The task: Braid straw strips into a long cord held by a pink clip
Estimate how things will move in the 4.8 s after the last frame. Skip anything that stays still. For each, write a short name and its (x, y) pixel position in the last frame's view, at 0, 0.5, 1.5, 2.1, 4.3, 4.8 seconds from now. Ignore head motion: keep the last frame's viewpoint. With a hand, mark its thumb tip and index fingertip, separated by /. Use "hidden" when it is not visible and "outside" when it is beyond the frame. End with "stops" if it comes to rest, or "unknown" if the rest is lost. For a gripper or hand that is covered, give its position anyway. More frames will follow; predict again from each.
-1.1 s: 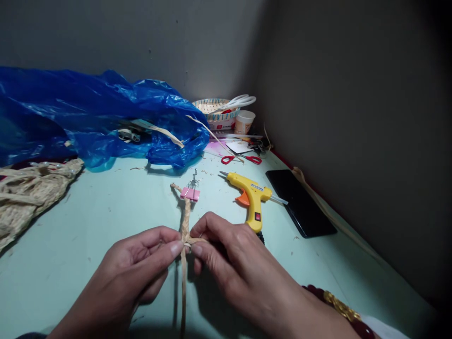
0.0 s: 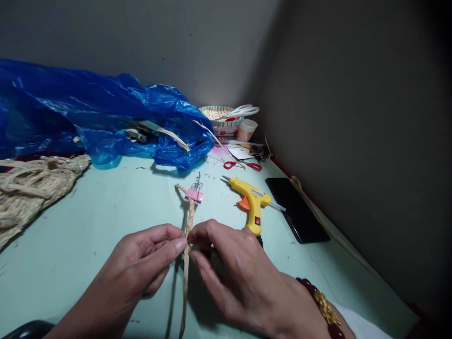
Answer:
braided straw cord: (189, 225) (192, 225) (192, 229) (197, 235) (197, 227) (192, 230)
left hand: (192, 249)/(187, 254) (193, 249)/(190, 254) (198, 244)/(187, 267) (204, 248)/(186, 265) unknown
right hand: (195, 253)/(193, 252) (199, 258)/(199, 265) (197, 276)/(193, 285) (169, 300)/(177, 302) (198, 249)/(190, 270) (188, 253)/(186, 272)

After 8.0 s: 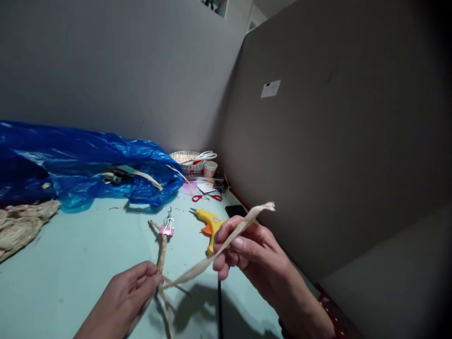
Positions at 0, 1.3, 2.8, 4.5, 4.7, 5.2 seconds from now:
wide straw strip: (220, 250) (167, 272) (165, 280) (165, 270) (163, 272) (163, 273)
right hand: (229, 238)/(220, 239) (169, 279)/(171, 256) (166, 282)/(172, 267) (158, 292)/(181, 266) (159, 288)/(180, 267) (172, 275)/(193, 260)

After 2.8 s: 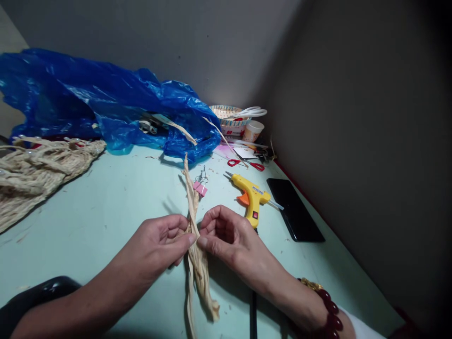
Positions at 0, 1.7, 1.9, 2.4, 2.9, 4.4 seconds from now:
wide straw strip: (196, 240) (195, 230) (194, 231) (194, 234) (193, 246) (195, 256)
thin straw strip: hidden hidden hidden (211, 262) outside (307, 197)
left hand: (204, 242)/(190, 243) (207, 242)/(187, 243) (206, 239)/(189, 244) (203, 237)/(192, 242) (202, 237)/(187, 245) (208, 229)/(210, 232)
right hand: (196, 243)/(204, 229) (188, 254)/(214, 230) (189, 250)/(214, 232) (207, 243)/(233, 231) (449, 161)/outside (207, 233)/(211, 244)

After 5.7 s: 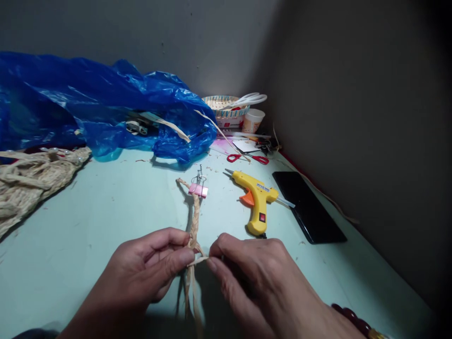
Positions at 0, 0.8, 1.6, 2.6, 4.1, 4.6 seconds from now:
braided straw cord: (194, 226) (197, 227) (193, 227) (189, 233) (188, 237) (192, 229)
right hand: (211, 258)/(221, 283) (206, 249)/(210, 272) (213, 252)/(210, 280) (193, 265)/(195, 288) (196, 275)/(194, 259) (194, 257)/(189, 288)

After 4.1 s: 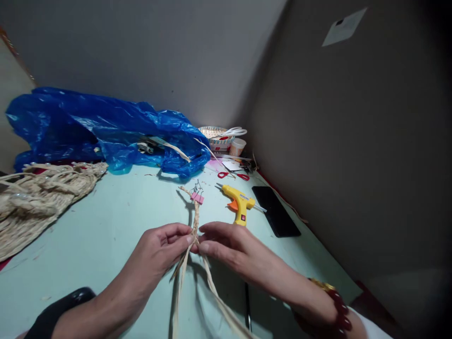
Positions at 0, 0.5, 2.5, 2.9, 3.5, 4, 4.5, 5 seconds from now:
left hand: (201, 238)/(200, 238) (200, 236)/(197, 244) (213, 286)/(199, 259) (204, 243)/(206, 253) (201, 242)/(192, 258) (200, 246)/(192, 260) (202, 244)/(191, 257) (202, 248)/(187, 257)
right hand: (204, 240)/(199, 239) (198, 240)/(196, 259) (193, 246)/(189, 258) (202, 240)/(186, 253) (216, 262)/(208, 266) (211, 251)/(208, 267) (197, 265)/(191, 267) (183, 279)/(182, 281)

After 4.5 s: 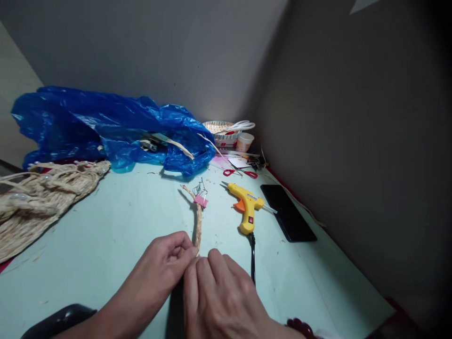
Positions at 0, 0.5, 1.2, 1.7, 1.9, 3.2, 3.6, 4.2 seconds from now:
left hand: (203, 251)/(191, 265) (203, 256)/(186, 265) (199, 261)/(198, 262) (192, 259)/(181, 280) (193, 256)/(189, 275) unknown
right hand: (197, 276)/(190, 277) (181, 291)/(180, 292) (193, 255)/(189, 273) (195, 255)/(194, 268) (199, 256)/(201, 268) (197, 254)/(201, 262) (201, 249)/(204, 257) (203, 252)/(208, 259)

